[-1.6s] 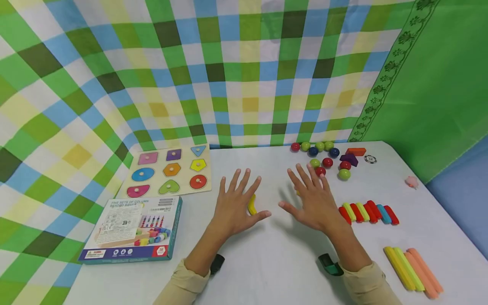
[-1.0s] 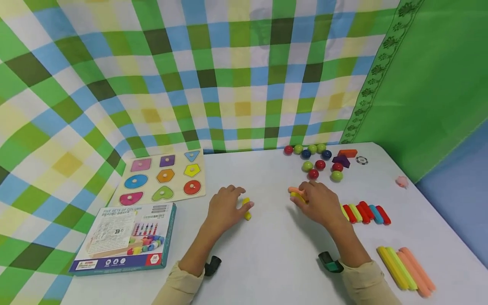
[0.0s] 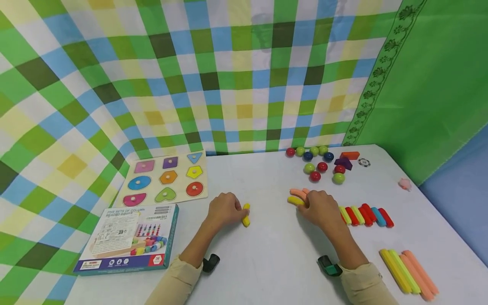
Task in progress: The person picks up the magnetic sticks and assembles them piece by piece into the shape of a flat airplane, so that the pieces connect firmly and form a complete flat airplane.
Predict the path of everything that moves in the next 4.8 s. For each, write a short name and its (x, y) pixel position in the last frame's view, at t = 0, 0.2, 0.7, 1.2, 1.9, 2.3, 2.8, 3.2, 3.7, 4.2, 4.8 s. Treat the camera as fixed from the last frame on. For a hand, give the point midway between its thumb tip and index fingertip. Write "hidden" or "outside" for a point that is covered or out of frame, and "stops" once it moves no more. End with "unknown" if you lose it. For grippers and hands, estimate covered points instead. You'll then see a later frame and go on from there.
yellow curved magnetic stick: (246, 215) (243, 222) (243, 233) (244, 236) (247, 248) stops
yellow curved magnetic stick: (296, 201) (282, 203) (262, 216) (257, 218) (256, 223) (250, 224) stops
short blue magnetic stick: hidden (331, 220) (331, 220) (331, 220) (331, 220) (331, 220) (329, 222) (275, 219) (271, 221) (266, 220) (264, 221)
left hand: (246, 214) (243, 220) (245, 230) (246, 231) (252, 229) (247, 230) stops
right hand: (305, 210) (293, 211) (273, 220) (267, 221) (266, 222) (323, 207) (327, 219) (277, 223) (278, 224) (277, 223) (274, 225)

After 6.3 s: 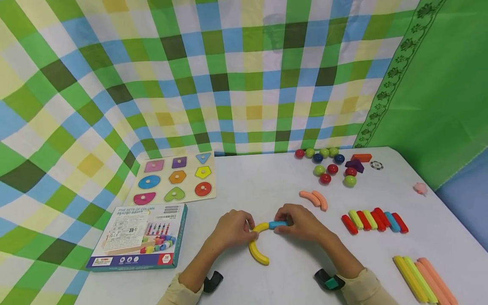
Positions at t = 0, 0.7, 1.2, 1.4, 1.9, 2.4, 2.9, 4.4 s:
yellow curved magnetic stick: (257, 254) (251, 259) (248, 258) (248, 257) (247, 258) (244, 258) stops
yellow curved magnetic stick: (260, 227) (255, 229) (251, 228) (250, 228) (248, 228) (247, 227) stops
short blue magnetic stick: (278, 225) (269, 228) (265, 226) (265, 225) (262, 225) (262, 225) (262, 227) (259, 223)
green magnetic ball: (350, 181) (350, 181) (348, 182) (349, 181) (329, 187) (279, 224) (276, 225) (272, 220)
right hand: (279, 227) (287, 215) (355, 180) (353, 181) (330, 191) (281, 226) (279, 229) (336, 204)

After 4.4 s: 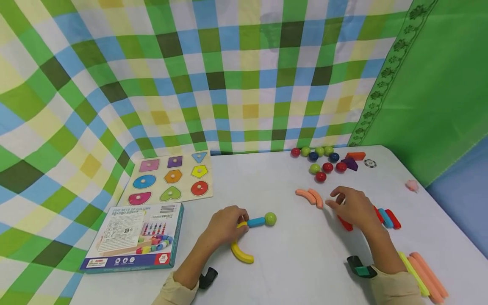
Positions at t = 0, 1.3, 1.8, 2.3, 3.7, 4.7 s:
short lime magnetic stick: hidden (309, 207) (284, 219) (284, 220) (285, 225) (284, 229)
right hand: (332, 201) (311, 207) (287, 220) (287, 222) (289, 228) (287, 233)

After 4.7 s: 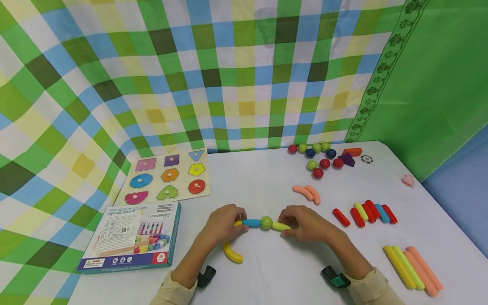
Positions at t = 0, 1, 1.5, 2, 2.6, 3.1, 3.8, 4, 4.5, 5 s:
yellow curved magnetic stick: (230, 254) (232, 249) (240, 252) (237, 248) (235, 248) stops
short blue magnetic stick: (251, 223) (245, 215) (245, 215) (245, 215) (245, 215) (245, 214) (245, 215) stops
green magnetic ball: (266, 223) (258, 211) stops
short lime magnetic stick: (281, 226) (275, 211) (278, 215) stops
short red magnetic stick: (341, 218) (341, 218) (338, 216) (329, 218) (309, 214) (281, 195) (257, 195) (257, 196) (257, 199) (264, 204)
left hand: (250, 227) (244, 220) (246, 249) (244, 254) (245, 254) (250, 218) (250, 218) (251, 218) (252, 219) (257, 218)
right hand: (284, 230) (350, 219) (345, 225) (335, 226) (315, 221) (288, 203) (262, 200) (263, 203) (265, 203) (318, 188)

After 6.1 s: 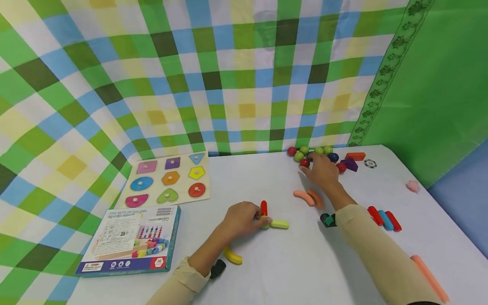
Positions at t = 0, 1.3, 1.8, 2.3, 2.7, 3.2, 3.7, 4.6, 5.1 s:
green magnetic ball: (265, 223) (265, 223) (265, 223) (264, 224) (262, 226) (261, 227) (261, 227) (261, 231) (260, 233)
short red magnetic stick: (264, 208) (264, 208) (264, 208) (264, 208) (264, 208) (264, 208) (264, 208) (264, 208) (259, 218)
red magnetic ball: (305, 163) (265, 194) (263, 196) (260, 200) stops
peach curved magnetic stick: (304, 196) (304, 196) (304, 196) (304, 196) (304, 196) (304, 196) (304, 196) (276, 195) (272, 196)
left hand: (266, 224) (266, 225) (266, 226) (265, 227) (263, 229) (262, 229) (262, 230) (262, 233) (263, 225)
right hand: (309, 164) (269, 196) (269, 196) (335, 193) (365, 226) (358, 227) (327, 205) (287, 199) (281, 198)

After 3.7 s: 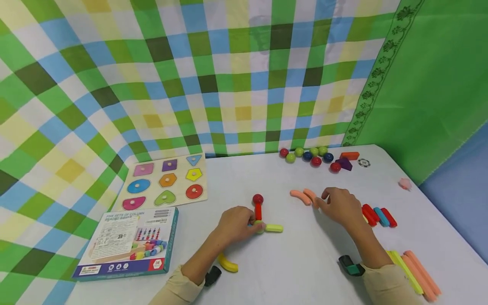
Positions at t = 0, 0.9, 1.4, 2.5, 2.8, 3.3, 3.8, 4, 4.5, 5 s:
red magnetic ball: (316, 161) (316, 161) (316, 161) (316, 162) (315, 161) (294, 174) (283, 202) (282, 204) stops
peach curved magnetic stick: (301, 195) (273, 195) (269, 195) stops
peach curved magnetic stick: (312, 196) hidden hidden (299, 195) stops
left hand: (260, 229) (260, 232) (261, 224) (262, 202) stops
right hand: (323, 203) (284, 198) (278, 197) (321, 161) (320, 161) (298, 177) (286, 205) (284, 207) (284, 206) (297, 205)

